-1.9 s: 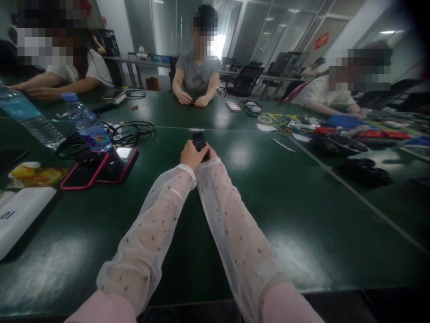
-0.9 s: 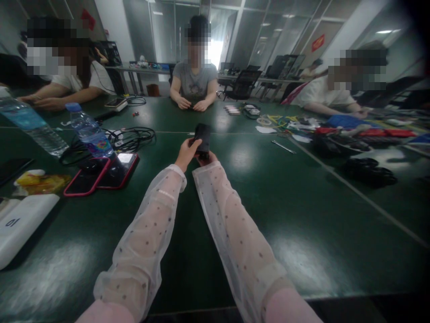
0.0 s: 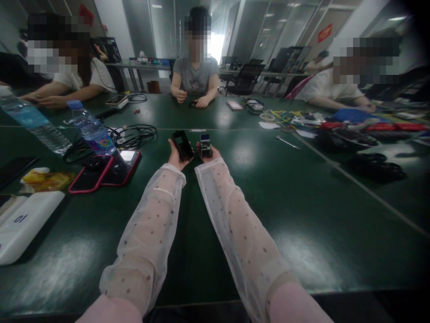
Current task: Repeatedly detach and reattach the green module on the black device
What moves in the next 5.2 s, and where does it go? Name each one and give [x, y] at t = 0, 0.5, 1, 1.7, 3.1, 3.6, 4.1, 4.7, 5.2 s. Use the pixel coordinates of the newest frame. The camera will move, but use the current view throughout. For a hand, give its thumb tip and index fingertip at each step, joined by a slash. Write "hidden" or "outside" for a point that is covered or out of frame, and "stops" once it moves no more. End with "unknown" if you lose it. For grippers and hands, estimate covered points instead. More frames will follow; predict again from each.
black plastic device case: [182, 144] [178, 146] [181, 145] [179, 147] [190, 147] [197, 144] [191, 136] [175, 146] [175, 145]
green circuit board module: [206, 145] [205, 145] [204, 143] [186, 137] [197, 145] [200, 144] [202, 144] [206, 147] [206, 147]
left hand: [168, 139]/[189, 142] [165, 141]/[185, 140] [166, 140]/[185, 143] [170, 140]/[188, 140] [184, 140]/[192, 144] unknown
right hand: [208, 144]/[202, 140] [209, 144]/[202, 140] [210, 141]/[208, 136] [183, 138]/[184, 126] [203, 142]/[200, 139] [206, 142]/[196, 143] [208, 143]/[199, 141] stops

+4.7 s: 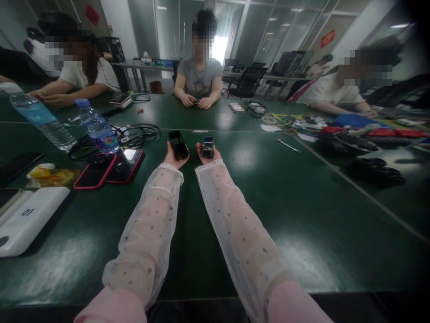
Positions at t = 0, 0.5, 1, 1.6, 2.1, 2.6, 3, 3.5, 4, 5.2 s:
black plastic device case: [178, 145] [178, 145] [178, 145] [182, 146] [182, 148] [180, 148] [179, 148] [182, 148] [185, 147] [200, 141]
green circuit board module: [208, 147] [208, 147] [207, 146] [202, 143] [189, 140] [179, 144] [179, 144] [183, 145] [188, 143] hidden
left hand: [169, 141]/[184, 141] [170, 141]/[184, 141] [170, 142]/[184, 142] [171, 142]/[187, 143] [173, 140]/[189, 141] [171, 143]/[184, 142] [170, 144]/[183, 142] [172, 142]/[184, 143] [180, 141]/[189, 142] [208, 146]/[197, 143]
right hand: [213, 145]/[204, 142] [213, 145]/[204, 142] [212, 146]/[204, 142] [207, 138]/[204, 139] [187, 135]/[192, 133] [197, 126]/[195, 128] [217, 146]/[212, 144] [213, 145]/[210, 142] [210, 144]/[206, 141] [206, 143]/[201, 143]

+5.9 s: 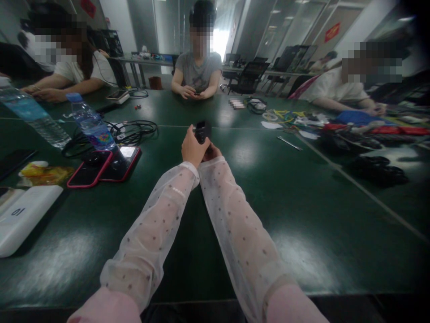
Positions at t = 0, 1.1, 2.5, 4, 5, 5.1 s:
black plastic device case: [202, 132] [174, 141] [177, 142] [175, 145] [194, 142] [195, 142]
green circuit board module: hidden [207, 142] [205, 139] [175, 142] hidden hidden
left hand: [207, 139]/[195, 124] [163, 138]/[179, 136] [161, 136]/[180, 139] [161, 140]/[177, 140] [199, 142]/[194, 145] [201, 143]/[195, 144]

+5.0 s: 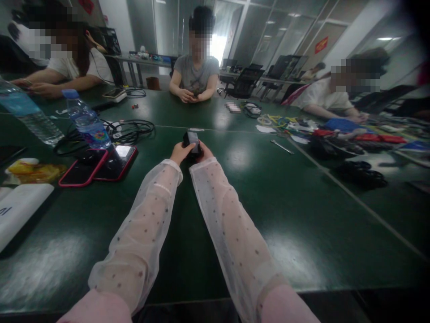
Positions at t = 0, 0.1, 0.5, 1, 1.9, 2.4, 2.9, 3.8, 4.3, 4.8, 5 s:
black plastic device case: [191, 144] [192, 144] [194, 140] [193, 133] [178, 144] stops
left hand: [196, 144]/[191, 146] [198, 144]/[192, 146] [205, 143]/[192, 139] [197, 135]/[188, 131] [167, 137]/[183, 141] [165, 137]/[182, 141] stops
right hand: [199, 141]/[196, 138] [199, 141]/[195, 139] [201, 141]/[195, 142] [203, 143]/[200, 139] [206, 143]/[200, 140] [207, 144]/[200, 141] [207, 145]/[200, 141] [207, 145]/[200, 140] [206, 144]/[201, 140] [208, 143]/[204, 139] [212, 144]/[207, 139]

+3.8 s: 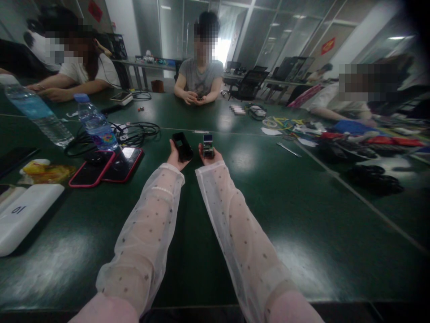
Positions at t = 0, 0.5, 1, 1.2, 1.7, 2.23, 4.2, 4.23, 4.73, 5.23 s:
black plastic device case: [182, 147] [182, 147] [181, 147] [181, 146] [182, 147] [178, 149] [199, 143] [200, 143] [201, 141] [190, 144]
green circuit board module: [208, 146] [208, 146] [207, 147] [214, 145] [194, 131] [184, 139] hidden hidden hidden [205, 146]
left hand: [170, 139]/[187, 142] [170, 140]/[186, 142] [169, 141]/[186, 142] [169, 141]/[186, 142] [170, 140]/[188, 141] [173, 139]/[188, 138] [205, 147]/[197, 144] [206, 147]/[197, 144] [210, 147]/[197, 139] unknown
right hand: [211, 147]/[205, 142] [211, 146]/[206, 142] [213, 145]/[209, 141] [217, 146]/[212, 141] [204, 128]/[202, 120] [183, 140]/[182, 134] [207, 144]/[199, 144] [207, 144]/[199, 144] [209, 144]/[199, 143] [210, 146]/[204, 143]

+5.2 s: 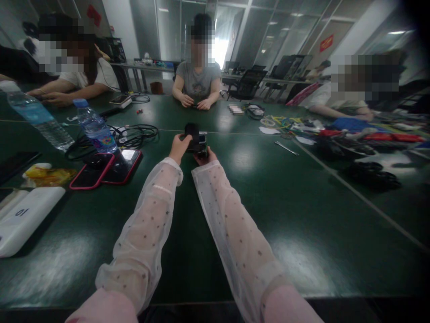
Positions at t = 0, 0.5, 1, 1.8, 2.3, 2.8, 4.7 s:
black plastic device case: [188, 145] [178, 147] [179, 148] [177, 150] [177, 149] [179, 149] [199, 144]
green circuit board module: [202, 146] [202, 147] [203, 145] [180, 138] [176, 145] [178, 146] hidden
right hand: [207, 147]/[201, 144] [208, 146]/[199, 143] [208, 142]/[202, 139] [180, 138]/[181, 127] [186, 135]/[187, 133] [210, 147]/[207, 145] [206, 144]/[198, 146]

